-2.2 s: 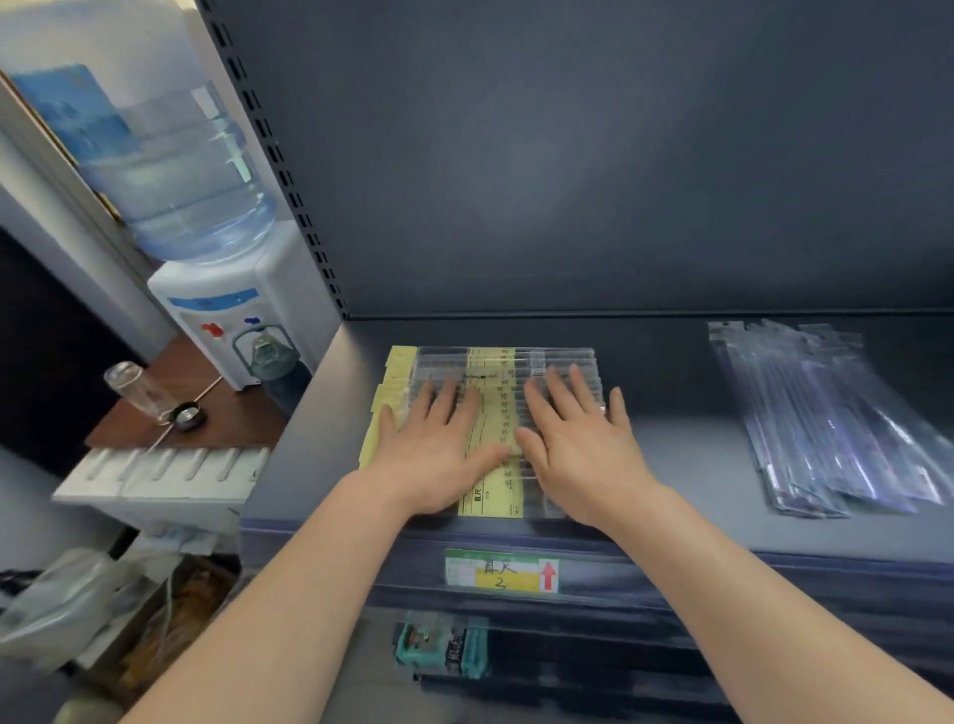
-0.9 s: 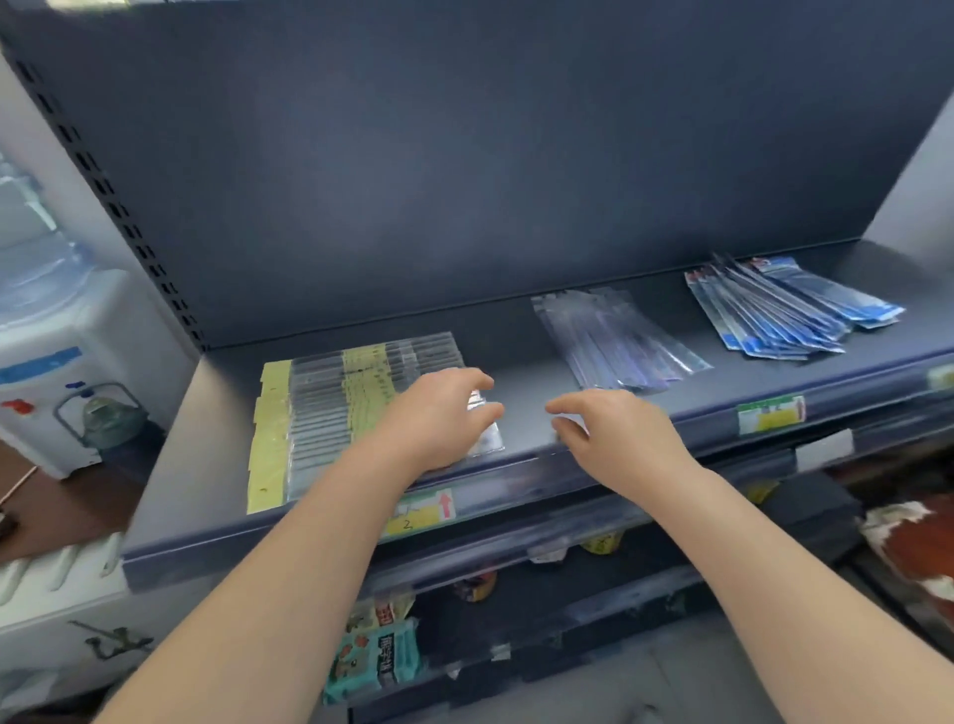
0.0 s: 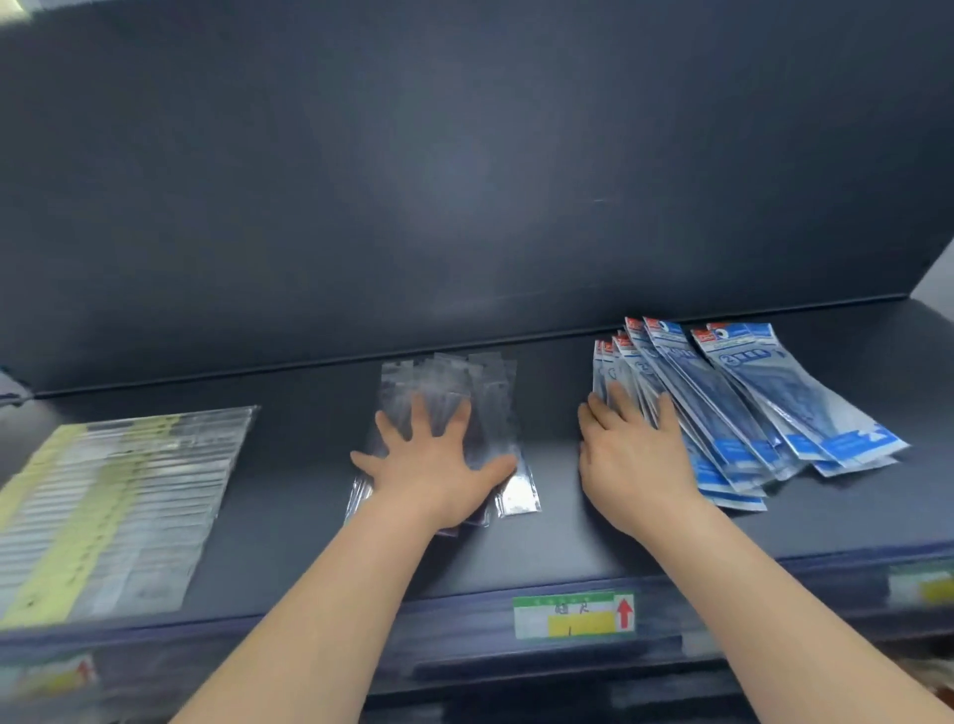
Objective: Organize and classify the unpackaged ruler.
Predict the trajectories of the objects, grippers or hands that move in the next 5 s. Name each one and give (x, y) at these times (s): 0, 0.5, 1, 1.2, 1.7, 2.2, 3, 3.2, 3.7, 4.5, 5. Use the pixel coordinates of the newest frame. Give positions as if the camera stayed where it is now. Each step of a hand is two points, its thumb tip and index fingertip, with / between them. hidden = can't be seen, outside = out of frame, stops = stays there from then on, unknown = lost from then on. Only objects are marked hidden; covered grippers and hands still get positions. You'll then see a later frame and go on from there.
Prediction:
bunch of clear rulers in plastic sleeves: (444, 436) (476, 434) (451, 437) (449, 429) (439, 443) (439, 443) (439, 443) (447, 436) (449, 440) (454, 435) (457, 432)
sleeved clear rulers with blue pattern: hidden hidden (561, 441) (571, 437) (599, 431) (587, 415) (615, 410) (605, 424) (572, 428) (591, 424) (586, 422)
sleeved clear rulers with pink pattern: hidden hidden hidden hidden (552, 449) (555, 448) (566, 433) (541, 467) stops
left hand: (514, 455)/(463, 396) (511, 435)/(472, 381) (475, 447)/(437, 404) (494, 426)/(475, 401) (552, 444)/(521, 426) (565, 437)/(516, 410) (556, 463)/(533, 475) (527, 444)/(486, 445) (445, 438)/(418, 436) (441, 421)/(428, 442) (476, 448)/(424, 428)
right hand: (588, 435)/(584, 396) (536, 417)/(563, 395) (533, 459)/(568, 416) (552, 443)/(581, 401) (593, 454)/(614, 420) (576, 422)/(592, 375) (609, 414)/(581, 401) (592, 423)/(569, 415) (557, 432)/(534, 422) (583, 427)/(562, 412) (571, 415)/(554, 409)

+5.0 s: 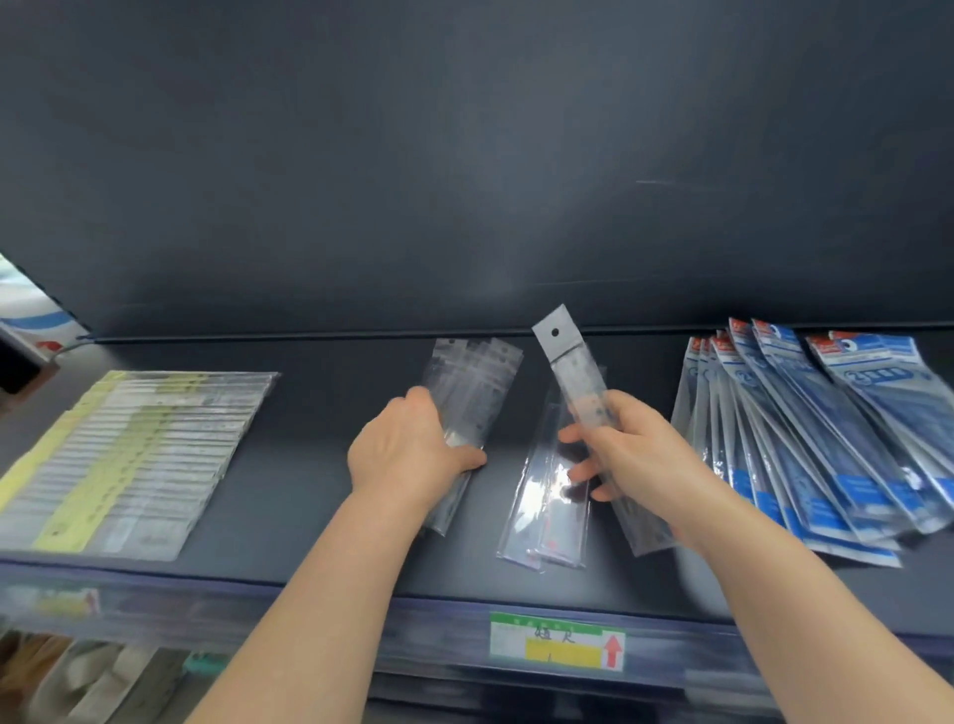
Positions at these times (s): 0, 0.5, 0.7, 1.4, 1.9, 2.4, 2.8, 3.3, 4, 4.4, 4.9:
bunch of clear rulers in plastic sleeves: (462, 425) (440, 438) (420, 427) (430, 434) (451, 421) (410, 432) (377, 419) (391, 431) (396, 430) (371, 437) (365, 427)
sleeved clear rulers with blue pattern: (602, 433) (588, 438) (551, 440) (597, 459) (633, 470) (545, 446) (521, 440) (538, 450) (568, 456) (539, 433) (517, 439)
left hand: (480, 445)/(429, 416) (421, 411)/(408, 427) (538, 439)/(519, 430) (413, 436)/(401, 439) (476, 434)/(437, 423) (423, 448)/(382, 432) (466, 425)/(454, 445) (401, 426)/(369, 423) (418, 450)/(368, 423) (375, 414)/(343, 420) (419, 423)/(374, 398)
right hand: (586, 424)/(569, 414) (566, 436)/(545, 426) (534, 390)/(517, 418) (575, 434)/(561, 423) (603, 451)/(604, 425) (497, 446)/(510, 414) (470, 385)/(472, 406) (478, 437)/(498, 418) (510, 450)/(529, 423) (487, 422)/(504, 389) (486, 400)/(477, 399)

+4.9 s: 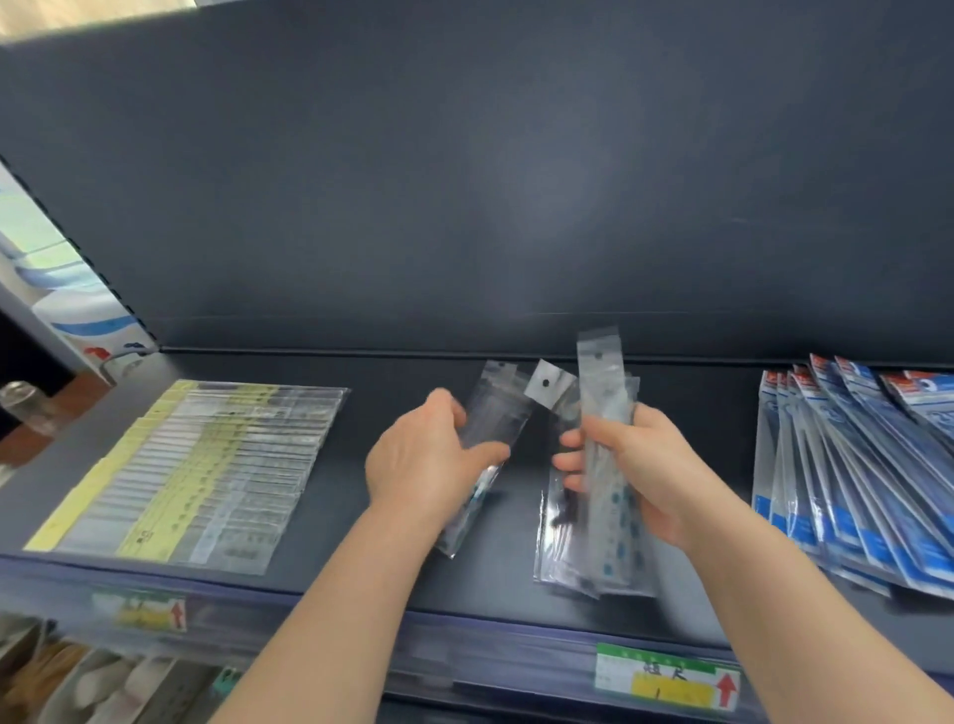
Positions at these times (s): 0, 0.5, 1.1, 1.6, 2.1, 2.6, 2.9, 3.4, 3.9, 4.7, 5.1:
bunch of clear rulers in plastic sleeves: (480, 448) (474, 457) (506, 463) (506, 463) (506, 463) (489, 442) (477, 449) (463, 459) (467, 473) stops
sleeved clear rulers with blue pattern: (611, 466) (624, 465) (656, 452) (660, 456) (653, 440) (638, 480) (641, 483) (559, 478) (587, 458) (760, 456) (753, 462)
left hand: (508, 445)/(460, 418) (455, 459)/(436, 460) (586, 395)/(575, 407) (627, 389)/(613, 375) (641, 445)/(616, 402) (503, 462)/(449, 433) (475, 461)/(441, 441) (473, 473)/(443, 459) (538, 427)/(518, 433) (666, 424)/(679, 431) (703, 428)/(702, 399)
right hand: (578, 425)/(568, 424) (571, 454)/(573, 412) (624, 431)/(616, 402) (668, 382)/(611, 398) (669, 379)/(612, 403) (597, 456)/(592, 435) (600, 457)/(587, 447) (525, 446)/(516, 434) (553, 405)/(549, 404) (679, 403)/(700, 378) (750, 366)/(688, 400)

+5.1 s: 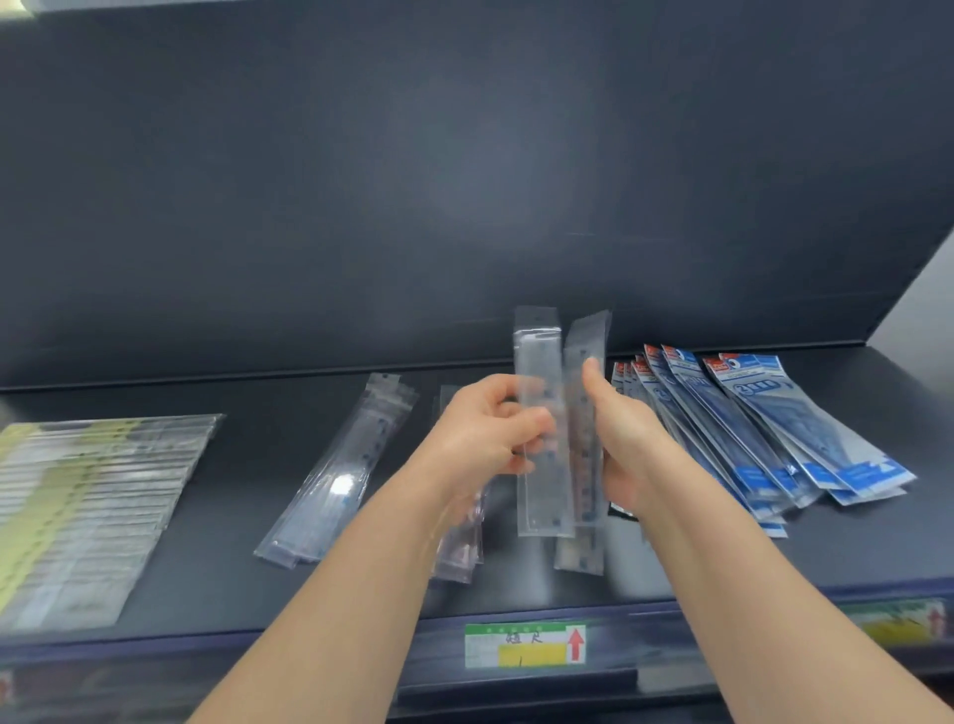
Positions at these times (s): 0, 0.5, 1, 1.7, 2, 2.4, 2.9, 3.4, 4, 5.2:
bunch of clear rulers in plastic sleeves: (340, 475) (340, 475) (365, 454) (335, 472) (349, 463) (336, 428) (465, 423) (657, 458) (616, 454) (585, 449)
sleeved clear rulers with blue pattern: (581, 440) (606, 372) (542, 451) (545, 469) stops
sleeved clear rulers with pink pattern: (461, 500) (461, 500) (461, 500) (461, 500) (461, 500) (461, 500) (461, 500) (461, 500) (461, 500) (470, 482)
left hand: (544, 416)/(546, 390) (503, 424)/(489, 391) (386, 445)/(345, 419) (454, 445)/(412, 412) (366, 482)/(316, 457) (361, 454)/(349, 455) (479, 430)/(456, 450) (564, 448)/(538, 438) (501, 439)/(498, 450) (486, 450)/(460, 441)
right hand: (582, 358)/(537, 392) (548, 399)/(546, 362) (527, 445)/(522, 451) (526, 444)/(548, 410) (415, 445)/(406, 421) (356, 444)/(397, 428) (468, 419)/(452, 418) (629, 448)/(610, 438) (573, 441)/(572, 429) (552, 458)/(545, 431)

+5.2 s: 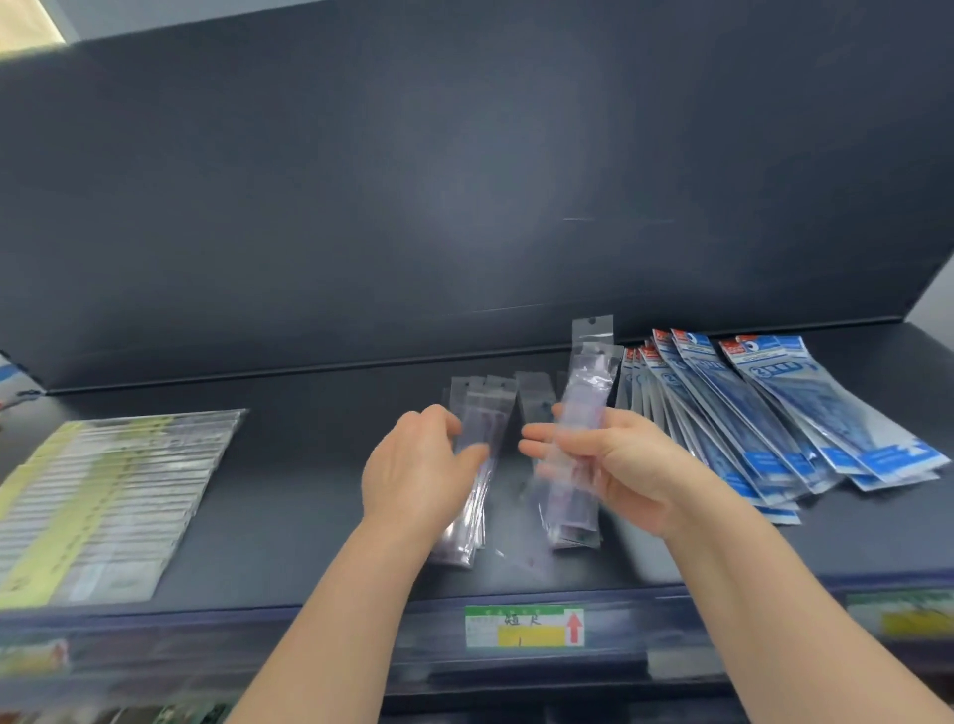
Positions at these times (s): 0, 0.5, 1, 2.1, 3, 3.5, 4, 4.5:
bunch of clear rulers in plastic sleeves: (581, 436) (588, 428) (476, 467) (421, 453) (421, 453) (441, 446) (444, 434) (445, 426)
left hand: (485, 439)/(461, 430) (484, 431)/(475, 449) (466, 435)/(432, 448) (544, 447)/(514, 441) (549, 476)/(516, 473) (465, 477)/(391, 439) (452, 479)/(415, 438) (444, 444)/(434, 374)
right hand: (550, 445)/(543, 419) (566, 426)/(551, 433) (493, 451)/(515, 423) (585, 454)/(580, 418) (572, 467)/(556, 426) (489, 469)/(477, 432) (480, 465)/(467, 435) (491, 452)/(464, 446)

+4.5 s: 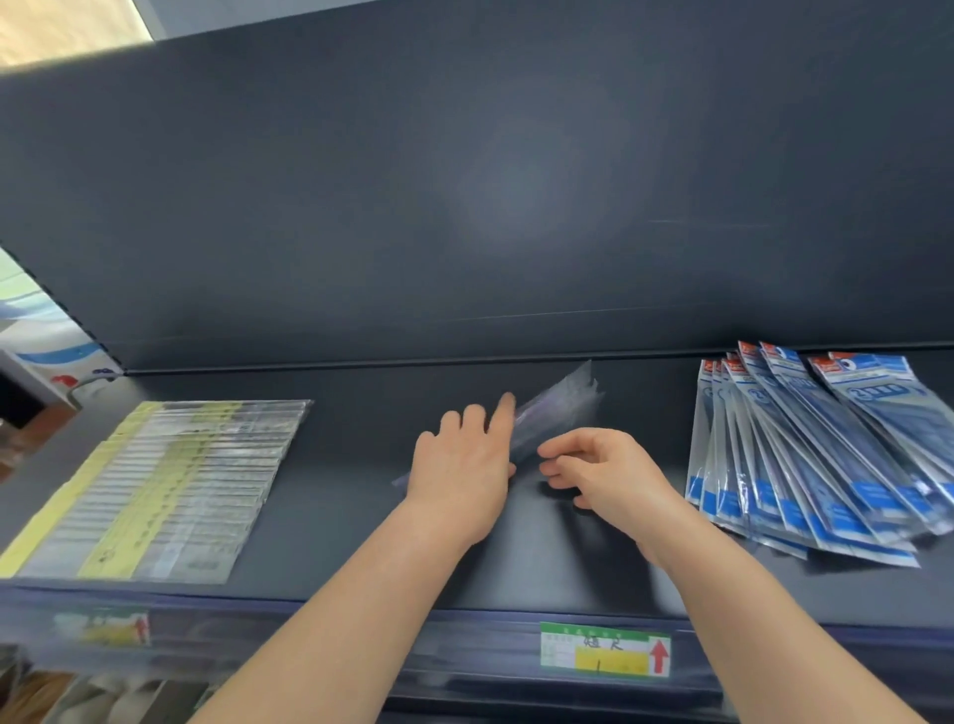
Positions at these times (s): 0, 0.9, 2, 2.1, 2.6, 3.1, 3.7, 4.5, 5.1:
bunch of clear rulers in plastic sleeves: (514, 430) (526, 434) (499, 456) (503, 456) (504, 451) (505, 459) (541, 466) (527, 441) (529, 441)
left hand: (514, 449)/(506, 376) (525, 380)/(532, 386) (475, 465)/(481, 424) (479, 464)/(482, 427) (454, 474)/(446, 439) (459, 480)/(450, 438) (511, 492)/(499, 441) (503, 449)/(504, 395) (540, 472)/(516, 394)
right hand: (565, 461)/(538, 453) (542, 409)/(492, 411) (506, 477)/(515, 409) (531, 481)/(544, 413) (539, 474)/(548, 418) (546, 471)/(540, 425) (573, 493)/(579, 420) (562, 443)/(562, 390) (533, 460)/(556, 393)

